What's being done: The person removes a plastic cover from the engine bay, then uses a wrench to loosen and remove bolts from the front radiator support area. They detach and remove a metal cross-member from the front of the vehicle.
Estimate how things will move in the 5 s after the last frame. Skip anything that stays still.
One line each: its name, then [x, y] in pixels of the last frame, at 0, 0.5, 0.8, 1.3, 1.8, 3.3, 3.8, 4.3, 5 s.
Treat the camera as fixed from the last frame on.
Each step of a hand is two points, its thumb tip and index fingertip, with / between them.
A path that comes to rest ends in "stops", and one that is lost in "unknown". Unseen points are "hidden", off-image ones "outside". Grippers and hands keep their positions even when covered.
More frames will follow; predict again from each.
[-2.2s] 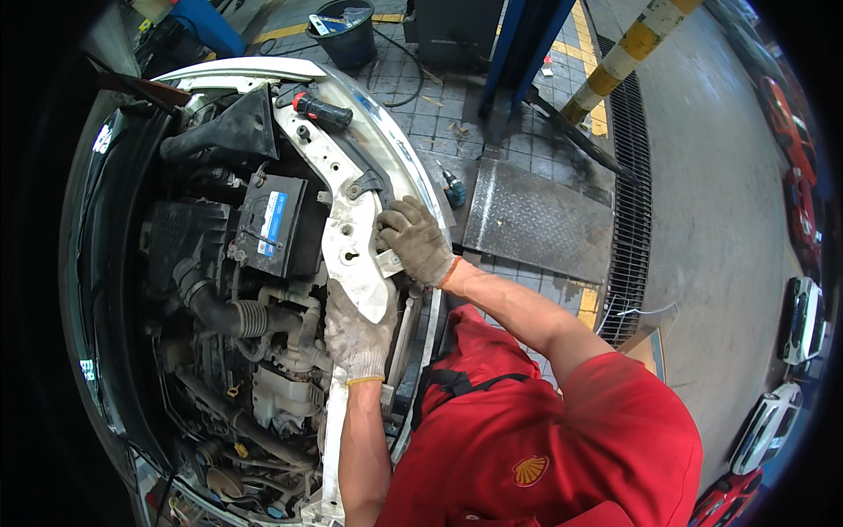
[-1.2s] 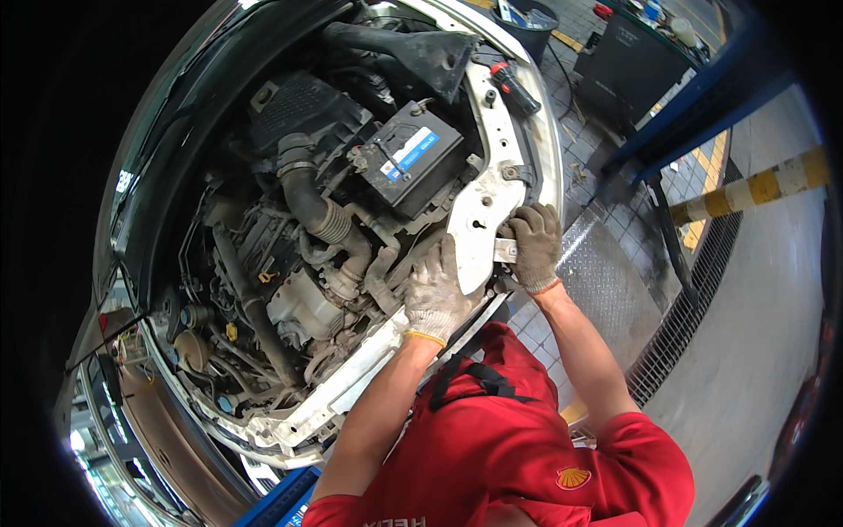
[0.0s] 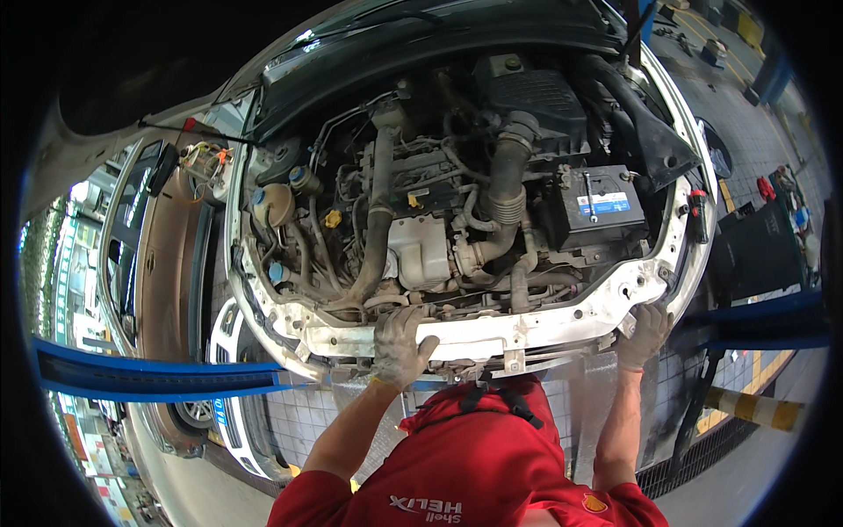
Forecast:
left hand: [433, 339]/[419, 311] [453, 339]/[433, 310] [430, 354]/[419, 331] [364, 446]/[364, 445] [350, 455]/[355, 456] [263, 412]/[269, 413] [300, 412]/[303, 412] [341, 405]/[345, 405] [362, 397]/[367, 399]
right hand: [624, 319]/[640, 307] [655, 300]/[662, 285] [459, 294]/[468, 271] [380, 350]/[369, 307] [406, 344]/[393, 289] [450, 350]/[454, 303] [442, 351]/[433, 295] [440, 342]/[427, 286] [408, 321]/[401, 285]

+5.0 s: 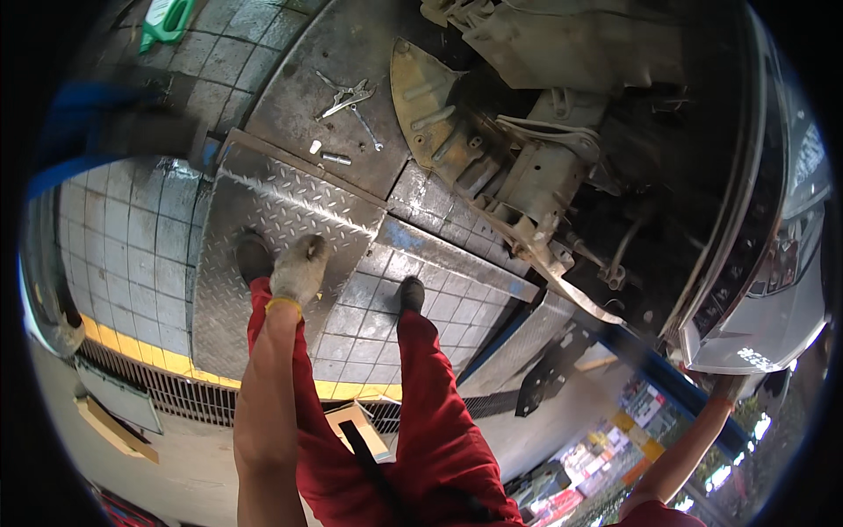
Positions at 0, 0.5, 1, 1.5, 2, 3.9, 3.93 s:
ribbed underbody splash shield: [458, 155] [458, 155] [458, 155] [492, 177] [491, 172] [543, 225] [542, 227]
left hand: [323, 241]/[316, 240] [427, 258]/[420, 256] [435, 205]/[430, 203] [425, 167]/[428, 152] [433, 154]/[410, 144] [477, 183]/[490, 173] [481, 185]/[491, 175]
right hand: [745, 326]/[769, 316] [731, 404]/[742, 407] [472, 289]/[464, 282] [443, 232]/[438, 222] [437, 238]/[431, 227] [526, 234]/[525, 225] [527, 234]/[527, 226]

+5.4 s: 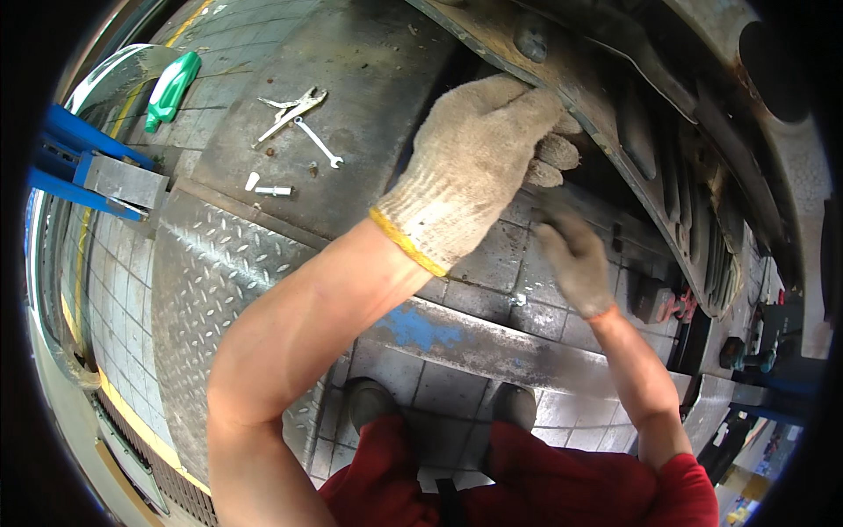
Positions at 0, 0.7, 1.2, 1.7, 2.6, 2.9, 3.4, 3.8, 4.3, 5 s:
ribbed underbody splash shield: [632, 138] hidden hidden [697, 201] [640, 211] [640, 211] [640, 211] [640, 211] [640, 211] [579, 180]
long screwdriver with dark green handle: hidden hidden hidden hidden [726, 306] [726, 306] [726, 306] hidden hidden [646, 374]
right hand: [541, 231]/[536, 208] [495, 270]/[498, 240] [506, 293]/[506, 264] [567, 271]/[566, 262] [716, 325]/[721, 321] [713, 308]/[722, 309] [715, 294]/[725, 290] [713, 299]/[710, 297] [724, 322]/[722, 316] [678, 377]/[632, 372]

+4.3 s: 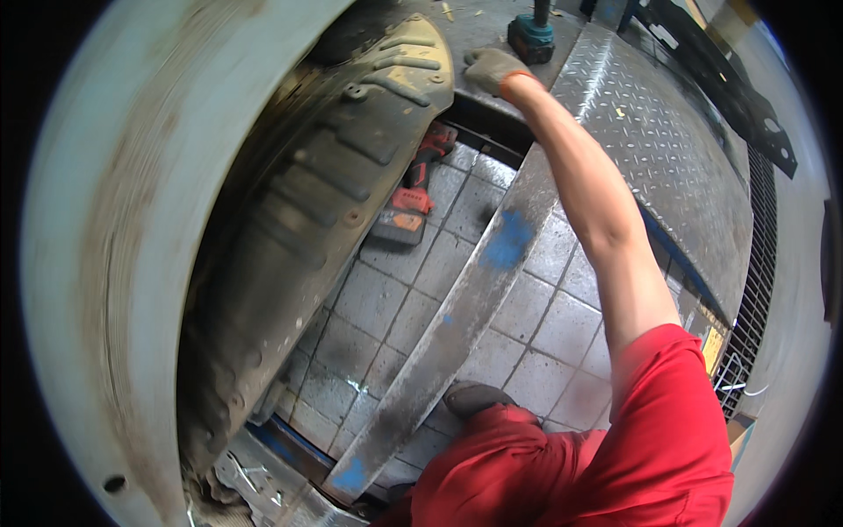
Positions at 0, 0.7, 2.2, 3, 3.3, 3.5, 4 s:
ribbed underbody splash shield: [303, 211] [288, 266] [131, 155] [105, 148] stops
left hand: [192, 481]/[191, 463] [209, 468]/[217, 453] [216, 475]/[215, 456] [212, 461]/[211, 456] stops
right hand: [466, 63]/[462, 60] [329, 457]/[352, 443] [215, 256]/[217, 258] [206, 270]/[203, 260] [197, 275]/[195, 267] [198, 268]/[195, 260] [175, 278]/[179, 270]

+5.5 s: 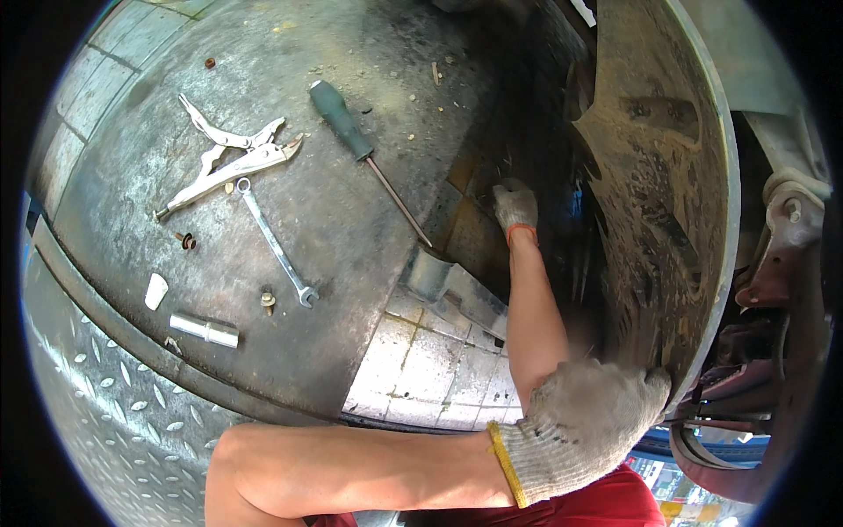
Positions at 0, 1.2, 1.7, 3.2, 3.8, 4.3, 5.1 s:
ribbed underbody splash shield: [659, 211] [609, 282] [534, 302] [406, 135] hidden hidden hidden
left hand: [639, 412]/[637, 401] [588, 393]/[552, 382] [456, 343]/[447, 336] [309, 221]/[276, 196] unknown
right hand: [495, 184]/[500, 181] [498, 336]/[493, 315] [429, 450]/[416, 440] outside unknown

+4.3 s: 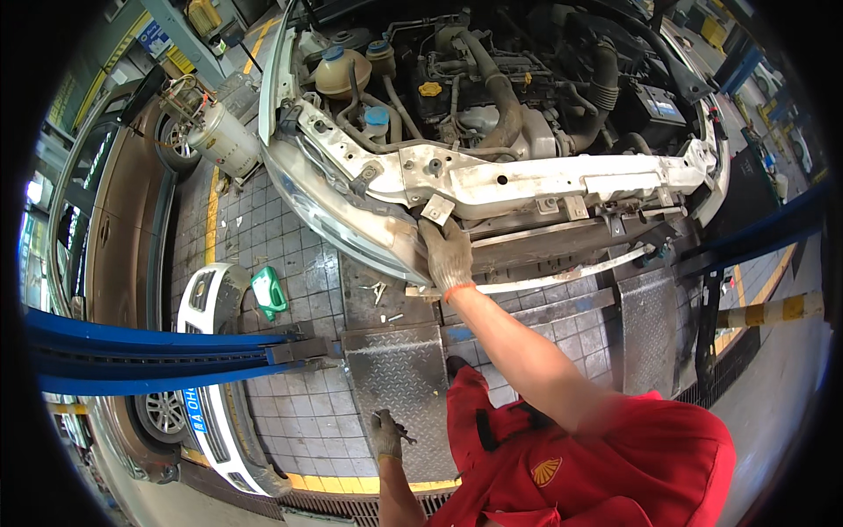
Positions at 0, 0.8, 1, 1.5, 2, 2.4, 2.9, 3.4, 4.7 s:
silver combination wrench: [400, 432] [378, 440] [353, 393] [362, 320] [378, 230] [394, 158] [407, 155] [411, 155] [428, 158]
left hand: [385, 411]/[388, 414] [361, 419]/[366, 425] [343, 370]/[348, 379] [362, 169]/[356, 166] [387, 164]/[384, 152] [396, 161]/[393, 148] [406, 158]/[401, 147] [411, 160]/[404, 148] [423, 164]/[414, 154]
right hand: [424, 220]/[425, 215] [416, 206]/[422, 218] [416, 209]/[421, 221] [402, 229]/[408, 238] [389, 235]/[395, 240] [405, 218]/[412, 227] [421, 215]/[427, 232] [419, 211]/[427, 227] [438, 218]/[443, 229]

